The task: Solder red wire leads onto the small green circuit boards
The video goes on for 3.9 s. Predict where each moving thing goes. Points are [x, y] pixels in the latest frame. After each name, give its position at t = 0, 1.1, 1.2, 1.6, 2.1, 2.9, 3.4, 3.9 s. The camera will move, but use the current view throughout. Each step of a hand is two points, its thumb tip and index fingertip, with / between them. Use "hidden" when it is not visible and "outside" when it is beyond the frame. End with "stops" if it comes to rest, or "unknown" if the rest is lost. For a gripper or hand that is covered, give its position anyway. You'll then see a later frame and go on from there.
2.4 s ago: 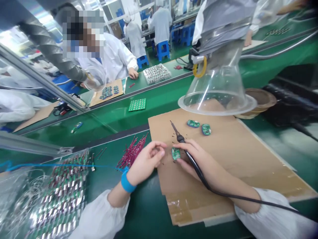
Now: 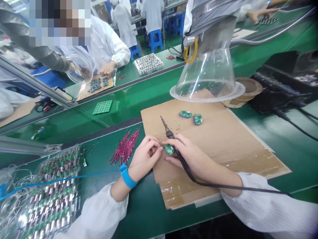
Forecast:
black soldering iron: [180, 155] [196, 148] [199, 144] [209, 144] [209, 147] [210, 150] [210, 151] [219, 141]
left hand: [162, 148]/[162, 150] [161, 152]/[163, 154] [159, 151]/[160, 155] [162, 154]/[161, 158] stops
right hand: [169, 156]/[163, 144] [186, 145]/[180, 139] [189, 144]/[186, 132] [195, 143]/[195, 138] [196, 145]/[196, 146] [192, 148]/[193, 149] [192, 149]/[192, 149] [210, 138]/[208, 135]

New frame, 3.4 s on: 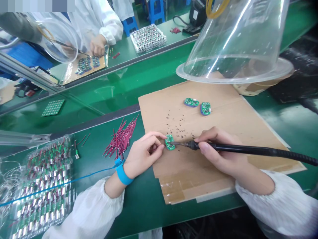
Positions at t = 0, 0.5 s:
black soldering iron: [221, 147] [236, 137]
right hand: [198, 144]/[198, 144] [225, 133]/[222, 129]

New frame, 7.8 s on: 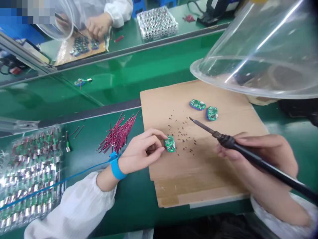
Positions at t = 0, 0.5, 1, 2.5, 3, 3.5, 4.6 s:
black soldering iron: [248, 155] [223, 162] hidden hidden [184, 149] hidden [196, 151]
left hand: [162, 149]/[161, 152] [162, 149]/[161, 153] [162, 148]/[161, 152] [162, 148]/[160, 152] [153, 140]/[153, 134] [67, 145]/[67, 148] [183, 156]/[181, 158]
right hand: [225, 151]/[240, 143] [208, 158]/[210, 156] unknown

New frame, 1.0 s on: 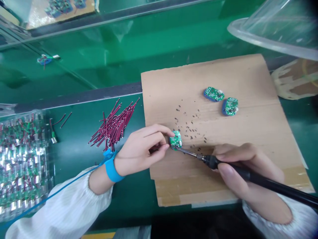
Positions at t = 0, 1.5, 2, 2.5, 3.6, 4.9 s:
black soldering iron: hidden hidden [195, 151] hidden [207, 151] [289, 149]
small green circuit board: [175, 140] [176, 141] [173, 144] hidden [181, 140] [184, 142]
small green and silver connector with leads: [53, 135] [53, 135] [53, 135] hidden hidden [164, 142]
left hand: [166, 146]/[165, 151] [165, 146]/[164, 151] [155, 136]/[155, 129] [52, 136]/[52, 141] [193, 159]/[189, 160] [179, 138]/[179, 140]

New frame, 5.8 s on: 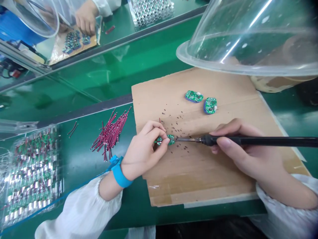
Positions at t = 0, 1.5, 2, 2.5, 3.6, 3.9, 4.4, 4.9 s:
black soldering iron: [233, 141] [231, 142] [238, 139] [246, 136] [241, 143] [248, 133] [242, 136] [221, 129]
small green circuit board: [169, 139] [170, 140] [169, 140] [171, 140] [172, 140] [171, 140] [131, 99] [99, 67]
small green circuit board: [210, 106] [210, 106] [210, 106] [210, 106] [210, 106] [210, 106] [210, 106] [196, 116]
small green and silver connector with leads: [158, 141] [157, 141] [156, 142] [158, 140] [159, 143] [159, 143] [131, 96] [107, 57]

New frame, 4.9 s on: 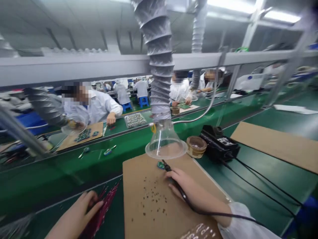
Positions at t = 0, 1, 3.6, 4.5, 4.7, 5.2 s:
black soldering iron: [177, 184] [163, 198] [178, 191] stops
small green circuit board: [167, 179] [156, 200] stops
left hand: [104, 199]/[96, 207] [94, 200]/[99, 201] [146, 208]/[145, 213] stops
right hand: [173, 183]/[166, 179] [159, 203]/[150, 197] [172, 195]/[171, 191] stops

